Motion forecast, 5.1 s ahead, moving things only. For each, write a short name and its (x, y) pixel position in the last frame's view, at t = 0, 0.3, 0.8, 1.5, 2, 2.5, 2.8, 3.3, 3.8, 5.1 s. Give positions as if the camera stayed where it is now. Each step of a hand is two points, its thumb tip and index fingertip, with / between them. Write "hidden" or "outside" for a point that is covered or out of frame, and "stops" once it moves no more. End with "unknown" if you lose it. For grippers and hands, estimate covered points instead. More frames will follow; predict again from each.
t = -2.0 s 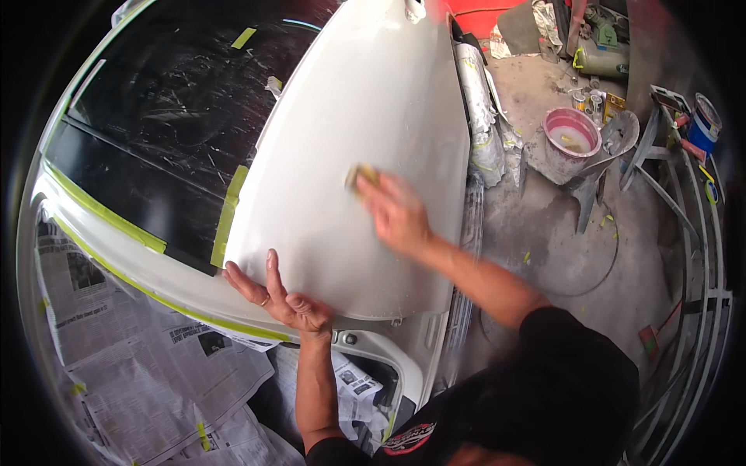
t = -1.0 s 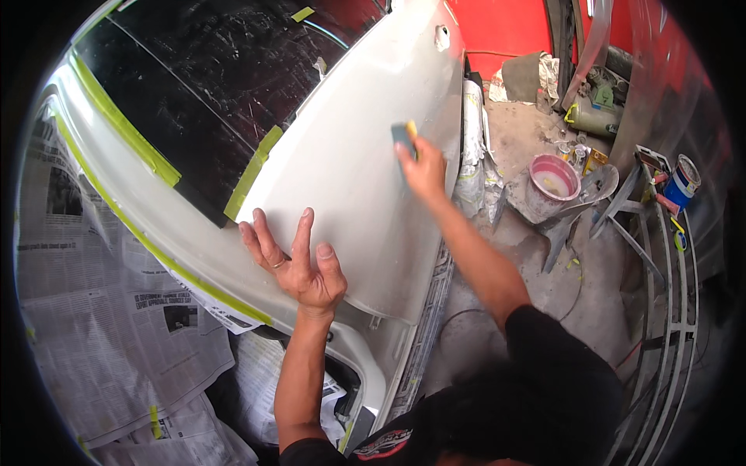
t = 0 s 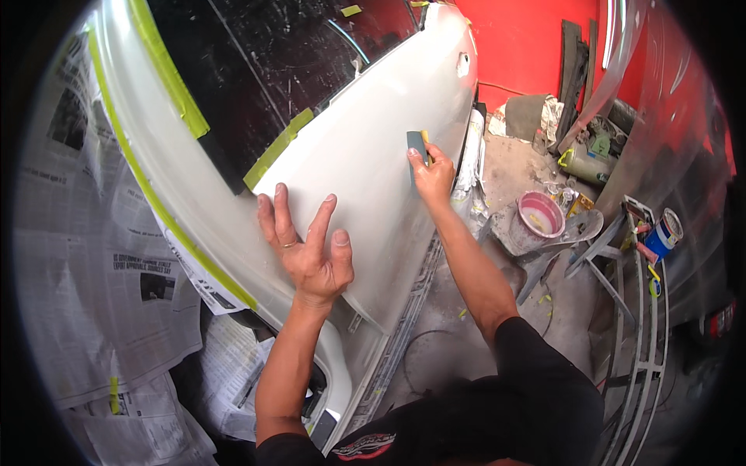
yellow sanding block with gray sandpaper: (417, 147) (426, 144) (399, 180) (386, 183) (376, 196) (411, 139) (423, 143) (377, 194) (422, 150) (410, 165)
right hand: (407, 162)/(413, 158) (418, 149)/(422, 149) (397, 179)/(405, 166) (387, 206)/(390, 186) (378, 214)/(380, 194) (402, 156)/(407, 142) (416, 151)/(420, 143) (381, 201)/(387, 183) (409, 170)/(411, 153) (402, 176)/(412, 160)

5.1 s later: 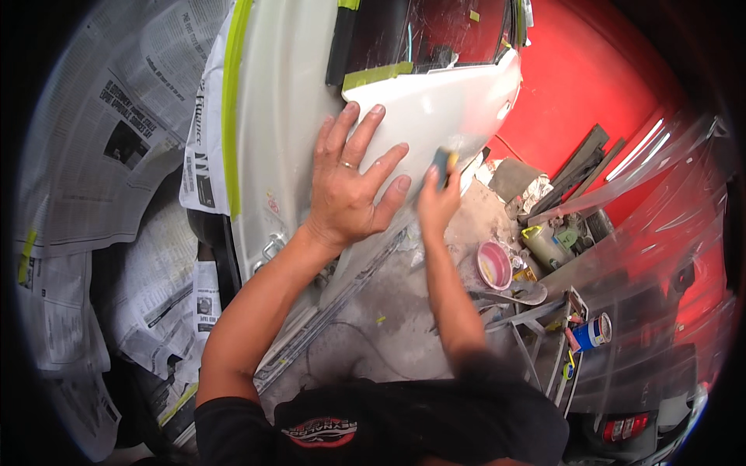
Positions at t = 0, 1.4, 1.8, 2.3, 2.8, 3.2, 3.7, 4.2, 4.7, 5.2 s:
yellow sanding block with gray sandpaper: (444, 164) (443, 148) (370, 137) (356, 235) (359, 216) (463, 78) (475, 83) (360, 153) (362, 219) (408, 185)
left hand: (398, 179)/(402, 153) (367, 146)/(367, 89) (315, 63)/(304, 17) (323, 69)/(315, 25) (311, 65)/(307, 23) (304, 69)/(305, 25) (311, 65)/(301, 25) (284, 69)/(284, 29) (295, 68)/(297, 33) (321, 70)/(317, 29)
right hand: (434, 169)/(447, 162) (421, 166)/(438, 148) (376, 195)/(383, 156) (365, 237)/(365, 211) (366, 221)/(369, 187) (442, 98)/(447, 81) (451, 94)/(455, 81) (397, 155)/(410, 137) (381, 216)/(397, 194) (390, 213)/(404, 193)

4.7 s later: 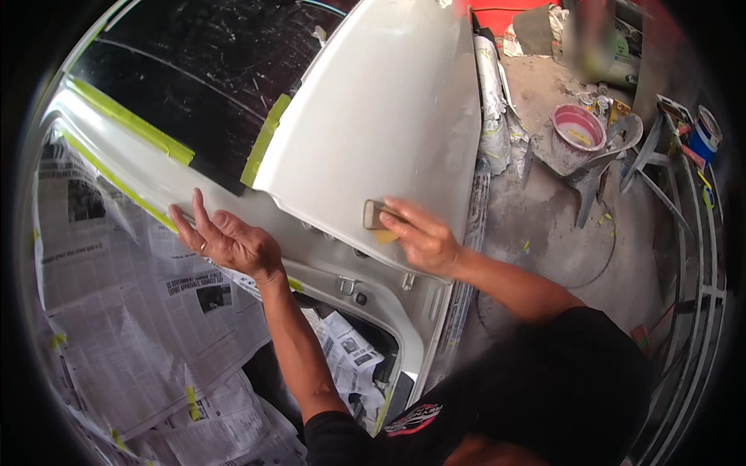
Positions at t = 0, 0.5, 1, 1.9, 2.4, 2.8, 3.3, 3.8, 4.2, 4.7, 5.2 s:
yellow sanding block with gray sandpaper: (379, 219) (393, 159) (378, 213) (392, 220) (383, 201) (349, 185) (394, 87) (446, 64) (412, 76) (426, 60) (402, 61)
left hand: (216, 214)/(201, 188) (226, 196)/(201, 181) (241, 183)/(206, 177) (225, 208)/(203, 188) (229, 204)/(210, 183) (228, 207)/(214, 185) (223, 207)/(209, 186) (225, 206)/(213, 184) (220, 216)/(207, 193) (225, 213)/(212, 189) (227, 218)/(211, 200)
right hand: (395, 202)/(385, 178) (401, 192)/(394, 170) (398, 241)/(385, 223) (411, 200)/(403, 183) (398, 198)/(389, 181) (370, 187)/(359, 168) (399, 116)/(391, 102) (434, 85)/(435, 71) (417, 105)/(412, 88) (428, 84)/(428, 69) (413, 79)/(406, 62)

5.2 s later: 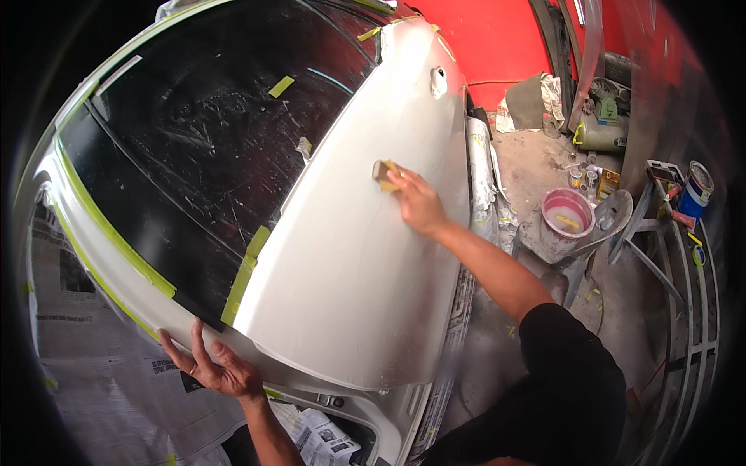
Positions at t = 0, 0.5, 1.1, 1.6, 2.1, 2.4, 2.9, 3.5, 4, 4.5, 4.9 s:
yellow sanding block with gray sandpaper: (386, 175) (401, 151) (530, 310) (593, 241) (572, 234) (564, 232) (572, 228) (591, 219) (634, 230) stops
left hand: (209, 345)/(195, 321) (202, 344)/(168, 331) (503, 329)/(497, 315) (532, 263)/(527, 260) (566, 227)/(569, 230) (558, 223)/(560, 227) (522, 269)/(524, 274) (628, 168)/(625, 164) (659, 193)/(660, 174) (660, 191)/(656, 170) (657, 194)/(657, 166)
right hand: (396, 194)/(389, 178) (403, 168)/(404, 153) (529, 292)/(524, 294) (597, 227)/(587, 224) (573, 225)/(572, 232) (561, 223)/(561, 225) (572, 227)/(572, 226) (596, 216)/(589, 216) (641, 230)/(634, 230) stops

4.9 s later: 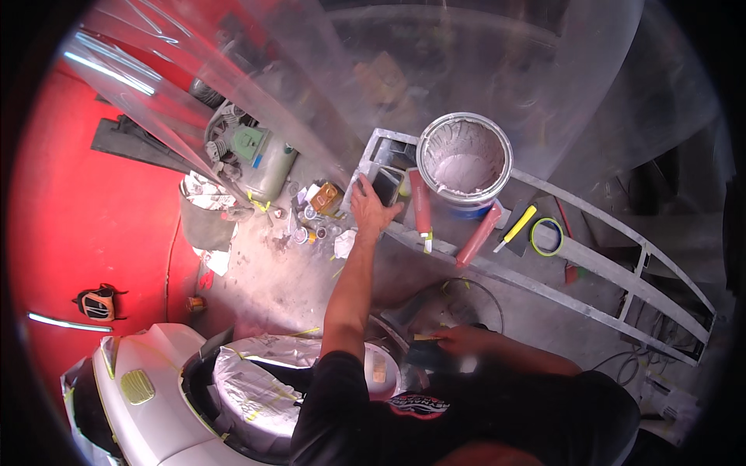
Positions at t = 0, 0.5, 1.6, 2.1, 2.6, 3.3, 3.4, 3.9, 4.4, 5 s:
yellow sanding block with gray sandpaper: (431, 351) (428, 349) (400, 337) (349, 382) (345, 454) (337, 417) (349, 401) (391, 343) (292, 411) outside
left hand: (397, 207)/(357, 177) (394, 217)/(350, 191) (385, 340)/(367, 331) (356, 397)/(337, 388) (355, 464)/(341, 455) (350, 417)/(352, 414) (362, 396)/(364, 390) outside unknown
right hand: (440, 346)/(429, 338) (437, 346)/(426, 338) (406, 324)/(396, 305) (354, 369)/(334, 347) (348, 448)/(332, 443) (344, 416)/(344, 406) (350, 406)/(357, 398) (387, 351)/(386, 349) (288, 414)/(277, 405) outside

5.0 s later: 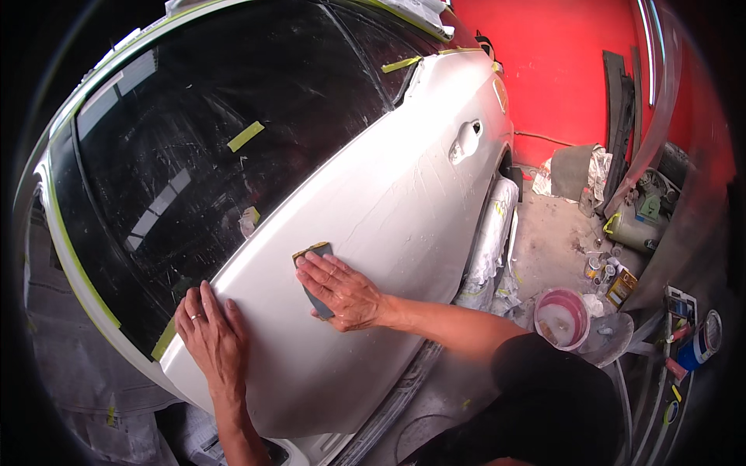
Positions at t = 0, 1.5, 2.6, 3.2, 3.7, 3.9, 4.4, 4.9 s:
yellow sanding block with gray sandpaper: (316, 276) (402, 146) (450, 143) (439, 164) (467, 123) (436, 161) (463, 126) (424, 180)
left hand: (226, 307)/(201, 287) (237, 292)/(200, 295) (257, 289)/(221, 267) (259, 287)/(220, 267) (267, 283)/(227, 261) (259, 288)/(220, 265) (263, 284)/(227, 260) (262, 287)/(225, 267)
right hand: (318, 289)/(314, 240) (396, 143)/(405, 115) (440, 145)/(452, 129) (437, 154)/(446, 133) (455, 124)/(469, 115) (434, 144)/(448, 129) (449, 123)/(467, 120) (424, 176)/(440, 155)

